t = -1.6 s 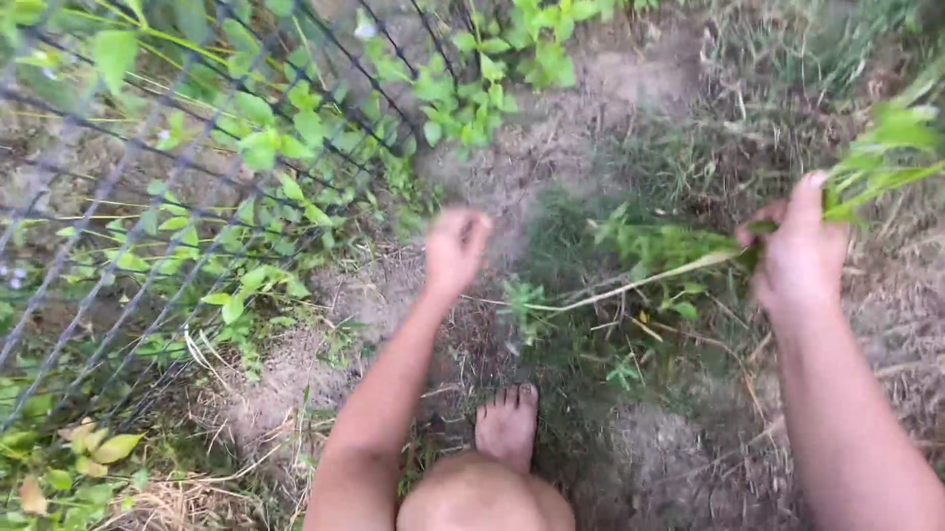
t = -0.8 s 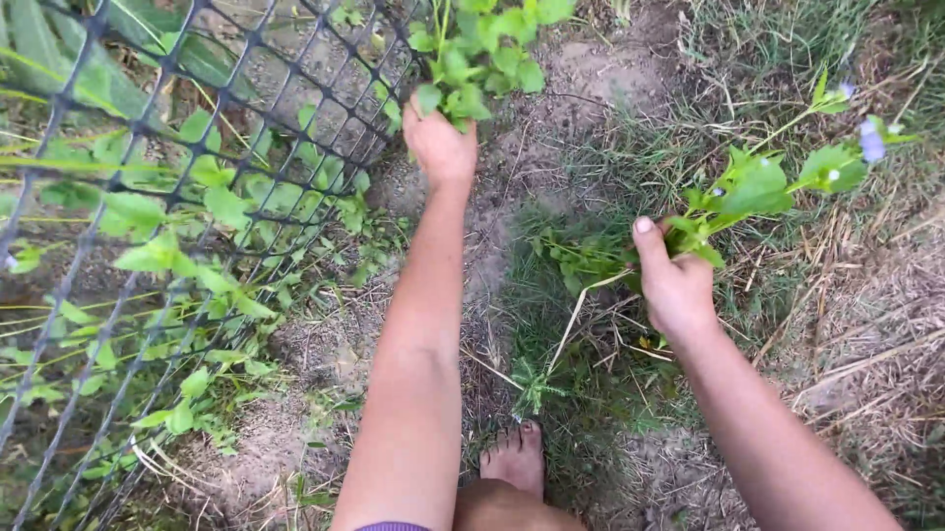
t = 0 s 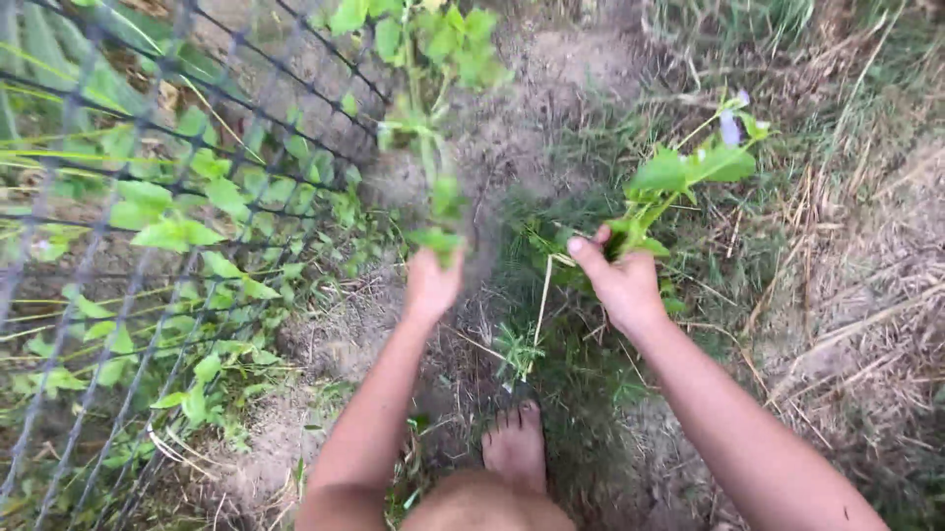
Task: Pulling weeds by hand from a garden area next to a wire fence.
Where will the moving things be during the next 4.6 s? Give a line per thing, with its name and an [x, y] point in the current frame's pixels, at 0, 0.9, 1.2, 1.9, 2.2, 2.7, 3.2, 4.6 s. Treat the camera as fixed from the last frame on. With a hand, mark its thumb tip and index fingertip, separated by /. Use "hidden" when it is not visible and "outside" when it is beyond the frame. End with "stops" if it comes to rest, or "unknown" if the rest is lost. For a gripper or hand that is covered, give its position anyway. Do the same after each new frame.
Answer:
bunch of leafy weeds with purple flowers: [657, 199] [699, 248] [687, 259] [751, 173] [700, 161] [643, 181] [638, 188] [837, 201]
small leafy weed sprig: hidden [517, 8] [455, 88] hidden hidden hidden hidden hidden
left hand: [463, 245]/[459, 244] [517, 39]/[498, 35] [457, 114]/[463, 145] [590, 166]/[574, 118] [560, 40]/outside outside outside [647, 254]/[637, 224]
right hand: [578, 246]/[595, 243] [635, 240]/[621, 244] [624, 253]/[616, 255] [707, 180]/[700, 173] [707, 174]/[725, 142] [666, 192]/[690, 155] [655, 197]/[673, 167] [853, 204]/[834, 207]

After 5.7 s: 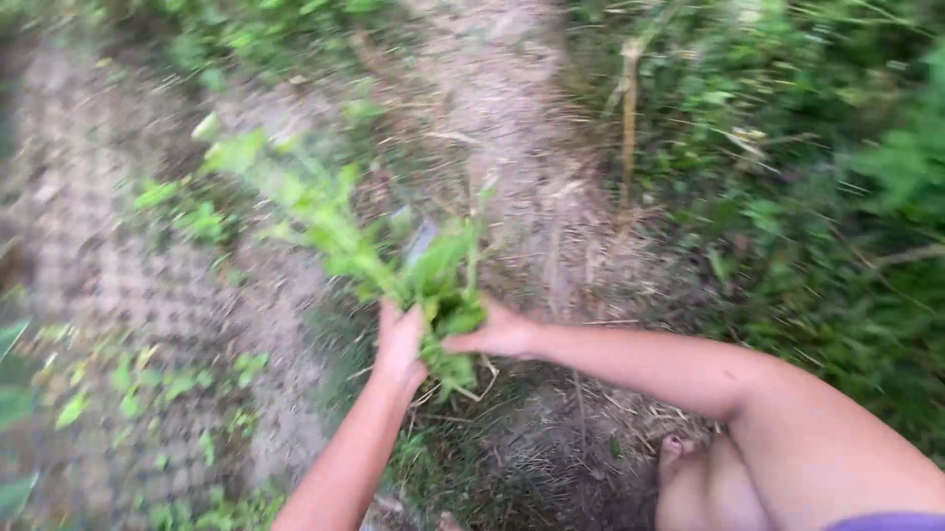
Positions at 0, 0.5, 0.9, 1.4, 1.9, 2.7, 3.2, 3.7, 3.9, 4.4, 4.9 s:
bunch of leafy weeds with purple flowers: [406, 273] [395, 260] [528, 155] [896, 205] [908, 231] [908, 231] hidden hidden hidden hidden hidden
left hand: [430, 299]/[420, 275] [469, 318]/[445, 288] [417, 316]/[399, 299] [391, 323]/[379, 309] [389, 326]/[378, 313] [325, 259]/[326, 261] [132, 330]/[167, 360] [145, 219]/[155, 245] [136, 142]/[154, 169] outside/[99, 23] outside
right hand: [447, 348]/[441, 296] [474, 321]/[475, 289] [597, 216]/[601, 174] [897, 297]/[941, 303] [843, 324]/[910, 336] [730, 182]/[749, 128] unknown

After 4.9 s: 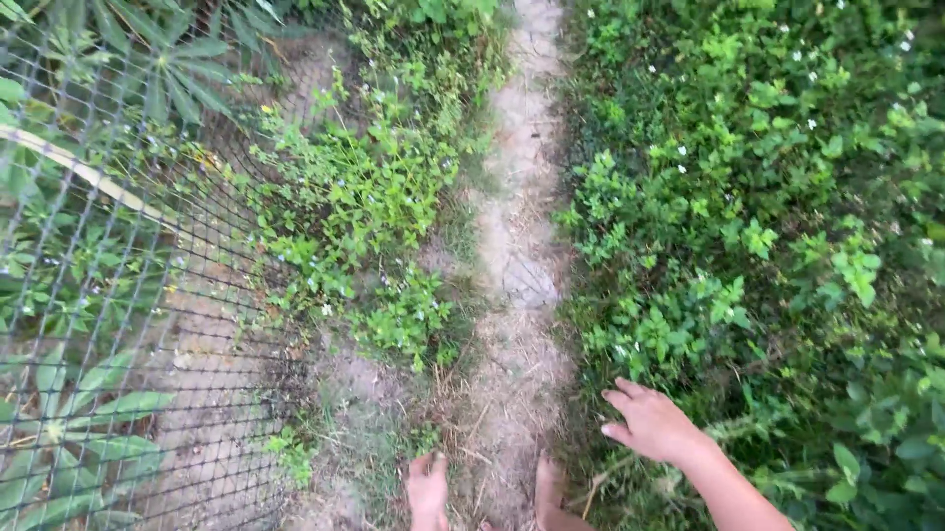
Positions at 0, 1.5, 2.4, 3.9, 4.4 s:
bunch of long-stemmed flowering weeds: [406, 314] [406, 297] [440, 302] [462, 303] [487, 295]
left hand: [441, 456]/[429, 456] [387, 350]/[388, 350] [373, 333]/[376, 326] [458, 339]/[455, 335] [428, 351]/[431, 341]
right hand: [603, 424]/[606, 385] [406, 327]/[401, 326] [442, 333]/[445, 345] [467, 303]/[466, 304] unknown

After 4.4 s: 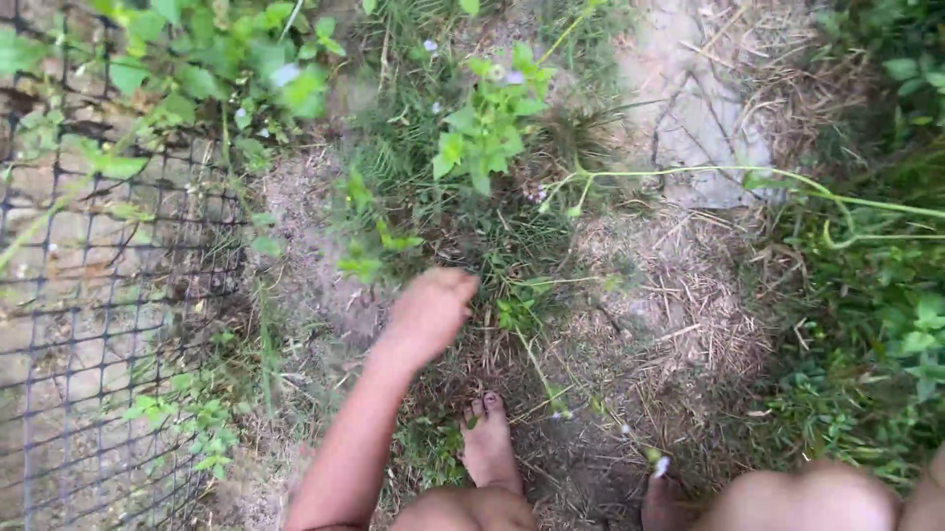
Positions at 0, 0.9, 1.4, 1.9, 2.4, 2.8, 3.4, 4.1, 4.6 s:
bunch of long-stemmed flowering weeds: [691, 187] [858, 159] outside [923, 182] [804, 134] [878, 175] [771, 157] [540, 194] outside
handful of thin flowering weeds: [487, 125] [487, 125] [557, 81] [467, 214] [333, 245] [428, 125] [185, 379] hidden hidden
left hand: [464, 296]/[474, 274] [316, 332]/[328, 320] [525, 139]/[513, 104] [464, 253]/[476, 261] [375, 275]/[350, 271] [444, 184]/[433, 167] [263, 376]/[255, 369] [534, 280]/[546, 262] [578, 265]/[565, 189]

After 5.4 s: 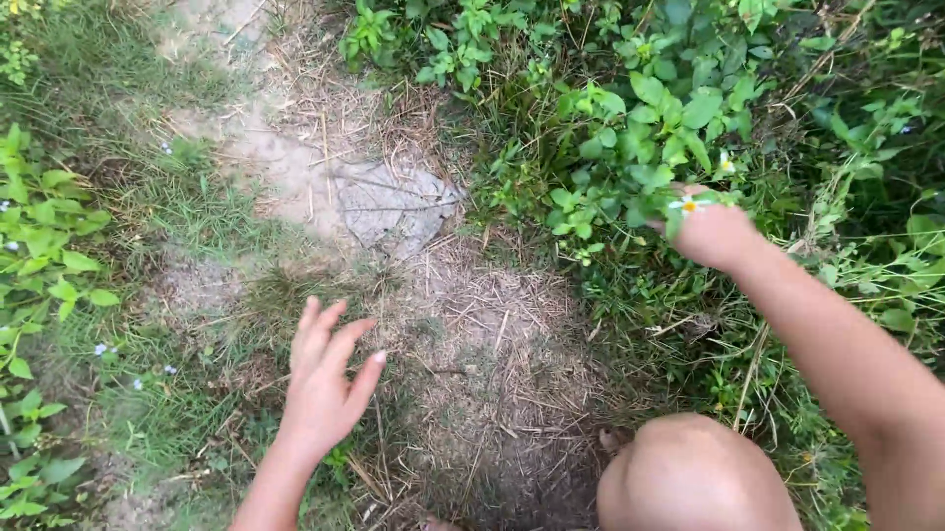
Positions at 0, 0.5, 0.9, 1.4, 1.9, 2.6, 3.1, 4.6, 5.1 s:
bunch of broad-leaved dark green weeds: [650, 170] [589, 169] [656, 200] [495, 175] [534, 179] [641, 186] [584, 133] [318, 327] [278, 477]
left hand: [374, 356]/[359, 323] [391, 405]/[382, 372] [438, 379]/[430, 350] [446, 377]/[438, 348] [429, 388]/[420, 360] [500, 335]/[493, 312] [378, 386]/[366, 362] [225, 523]/[201, 521] [313, 499]/[313, 490]
right hand: [679, 227]/[681, 208] [585, 206]/[590, 202] [662, 247]/[654, 258] [551, 211]/[541, 184] [530, 213]/[542, 223] [636, 220]/[662, 202] [604, 174]/[602, 158] [350, 370]/[352, 369] [341, 474]/[332, 460]

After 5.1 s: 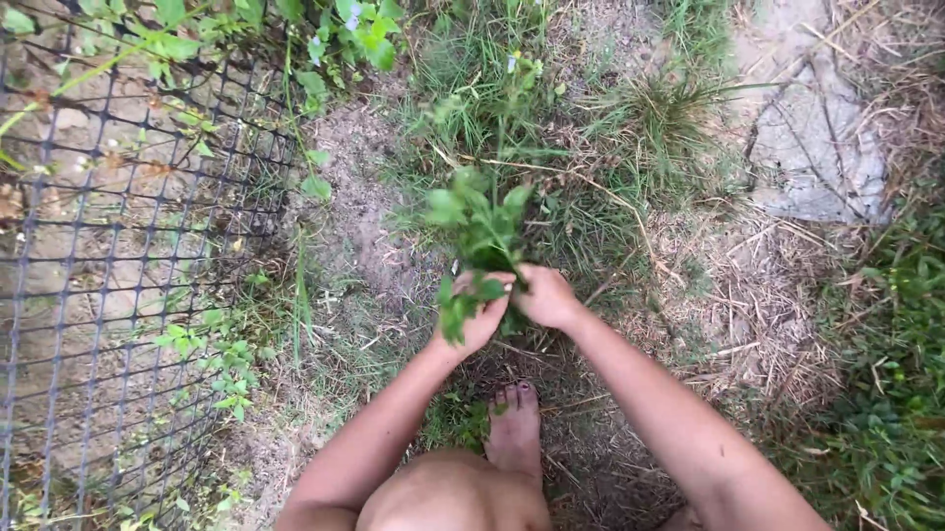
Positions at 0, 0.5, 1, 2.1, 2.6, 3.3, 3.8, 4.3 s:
bunch of broad-leaved dark green weeds: [480, 236] [563, 225] [911, 281] [810, 259] [765, 216] [712, 220] [738, 234] [730, 211]
tuft of grass with roots: hidden hidden [450, 176] [569, 175] [341, 252] hidden hidden hidden
tuft of grass with roots: hidden hidden hidden hidden hidden [486, 106] [516, 113] [415, 237]
left hand: [504, 288]/[507, 281] [470, 252]/[398, 203] [444, 191]/[459, 209] [566, 229]/[561, 223] [362, 250]/[379, 266] [565, 205]/[530, 138] [535, 129]/[509, 116] [429, 242]/[406, 224]
right hand: [515, 288]/[514, 270] [571, 266]/[568, 297] [934, 297]/[892, 286] [756, 299]/[746, 320] [723, 275]/[714, 293] [672, 290]/[664, 307] [685, 307]/[674, 327] [681, 290]/[673, 312]

